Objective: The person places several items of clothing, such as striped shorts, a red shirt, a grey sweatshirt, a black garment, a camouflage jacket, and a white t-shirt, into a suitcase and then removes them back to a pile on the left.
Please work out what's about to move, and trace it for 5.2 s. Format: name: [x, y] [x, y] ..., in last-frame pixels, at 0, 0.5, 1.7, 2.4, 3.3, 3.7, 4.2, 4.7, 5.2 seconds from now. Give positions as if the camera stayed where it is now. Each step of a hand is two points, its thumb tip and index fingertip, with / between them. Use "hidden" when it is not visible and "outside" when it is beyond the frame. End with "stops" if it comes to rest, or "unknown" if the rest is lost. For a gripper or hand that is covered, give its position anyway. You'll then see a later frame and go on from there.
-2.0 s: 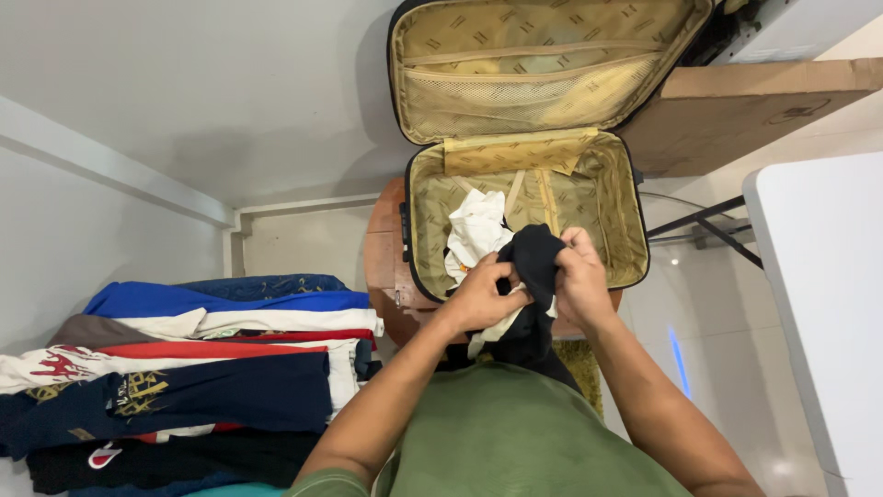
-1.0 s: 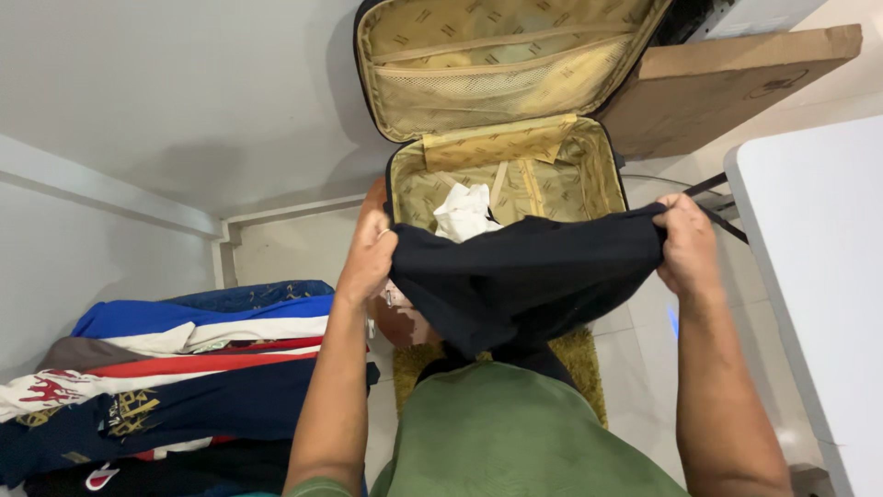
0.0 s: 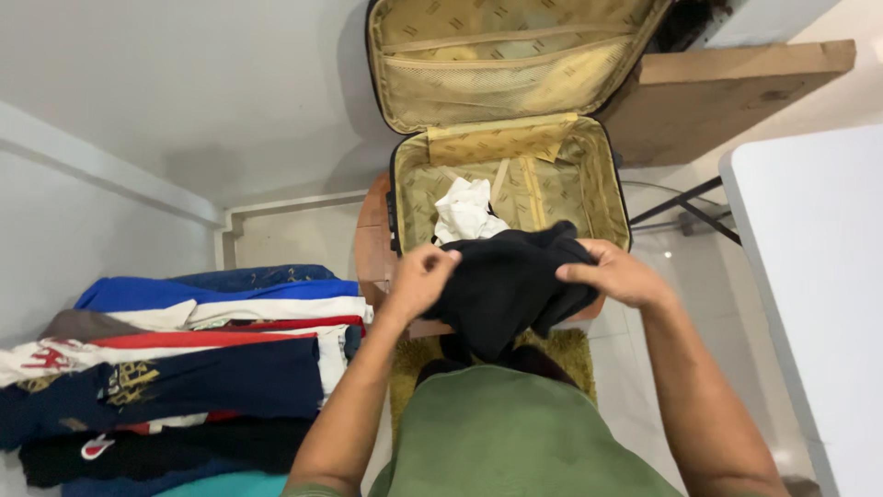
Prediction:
black shorts with white drawstring: [505, 287] [498, 290] [490, 317] [511, 309] [558, 302] [544, 303] [497, 301] [454, 364] [407, 478]
left hand: [456, 256]/[450, 263] [499, 305]/[504, 299] [470, 298]/[503, 296] [493, 303]/[520, 292] [517, 365]/[507, 308] [466, 307]/[465, 300] [404, 340]/[392, 335] [375, 444]/[364, 436] outside
right hand: [562, 269]/[551, 265] [526, 371]/[504, 349] [516, 338]/[502, 321] [505, 294]/[480, 282] [608, 282]/[585, 262] [630, 259]/[632, 237] [575, 260]/[596, 263] [532, 341]/[473, 328] outside

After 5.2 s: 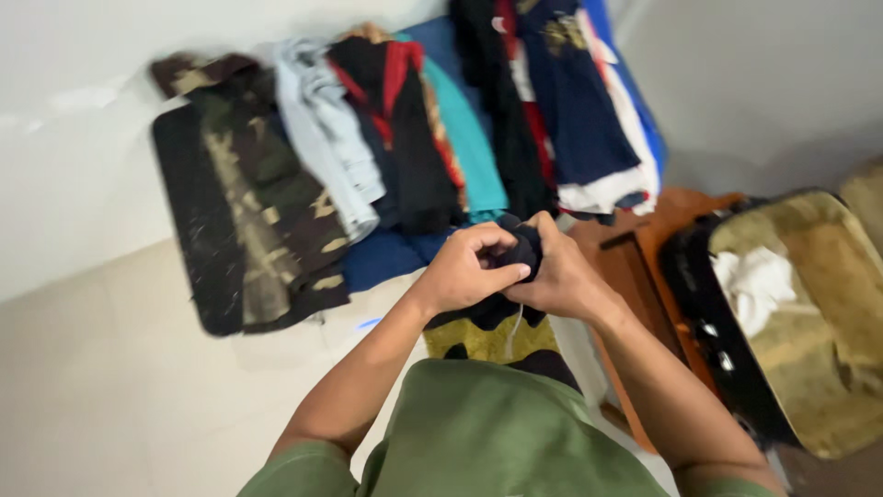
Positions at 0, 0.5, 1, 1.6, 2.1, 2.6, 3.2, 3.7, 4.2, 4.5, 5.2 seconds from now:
black shorts with white drawstring: [513, 260] [356, 262] [140, 263] [179, 171] [225, 169] [225, 169] [225, 169] [225, 169] [225, 169] hidden hidden
white t-shirt with beach print: [753, 286] [753, 286] [753, 286] [753, 286] [753, 286] [753, 286] [753, 286] [753, 286] [753, 286] [753, 286] [725, 265]
left hand: [522, 273]/[516, 257] [378, 326]/[276, 254] [109, 298]/[75, 276] [125, 171]/[59, 153] [271, 297]/[247, 270] [313, 301]/[305, 288] [427, 290]/[429, 282] [541, 274]/[545, 268] [621, 305]/[625, 299] [641, 294]/[646, 289] [654, 270]/[658, 265]
right hand: [506, 287]/[524, 241] [324, 239]/[329, 208] [192, 288]/[163, 209] [211, 266]/[208, 228] [347, 263]/[347, 254] [423, 276]/[419, 269] [528, 312]/[526, 307] [617, 338]/[614, 330] [680, 380]/[677, 372] [677, 363]/[674, 355] [689, 294]/[716, 284]

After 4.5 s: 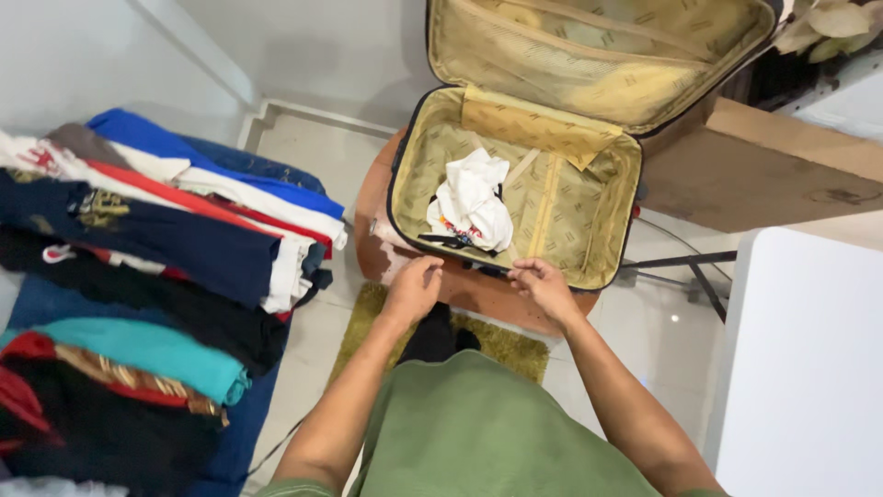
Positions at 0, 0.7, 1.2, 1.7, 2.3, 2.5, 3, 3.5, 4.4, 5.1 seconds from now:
white t-shirt with beach print: [472, 203] [465, 188] [470, 193] [498, 179] [558, 198] [576, 179] [584, 165] [530, 217] [567, 125] [551, 190]
left hand: [437, 272]/[438, 263] [437, 230]/[438, 221] [435, 222]/[434, 213] [496, 217]/[511, 177] [479, 171]/[491, 159] [466, 132]/[478, 125] [462, 110]/[454, 98] [430, 206]/[423, 187] [414, 56]/[421, 19] [477, 121]/[487, 90]
right hand: [519, 271]/[515, 264] [483, 206]/[491, 177] [483, 244]/[510, 236] [519, 227]/[514, 206] [615, 195]/[623, 188] [666, 178]/[684, 182] [686, 199]/[715, 204] [605, 269]/[618, 257] [756, 110]/[753, 97] [656, 156]/[655, 150]

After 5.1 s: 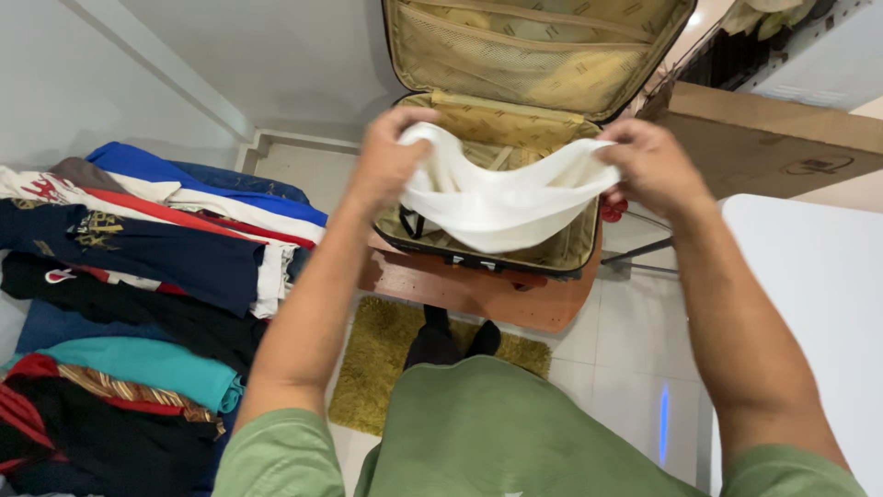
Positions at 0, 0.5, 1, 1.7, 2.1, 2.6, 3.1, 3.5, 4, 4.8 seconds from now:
white t-shirt with beach print: [504, 196] [484, 197] [389, 200] [411, 283] [339, 299] [252, 270] [226, 278] [216, 278] [178, 277] [164, 286]
left hand: [429, 142]/[435, 113] [483, 163]/[491, 150] [245, 176]/[244, 158] [321, 337]/[355, 314] [229, 333]/[219, 316] [96, 272]/[72, 260] [197, 274]/[170, 265] [234, 289]/[211, 282] [281, 260]/[269, 243] [372, 236]/[378, 237]
right hand: [601, 154]/[599, 148] [507, 195]/[489, 129] [443, 239]/[431, 222] [336, 326]/[306, 298] [323, 392]/[268, 338] [290, 341]/[275, 332] [280, 316]/[278, 299] [333, 288]/[335, 278] [419, 273]/[423, 272] [487, 221]/[473, 234]

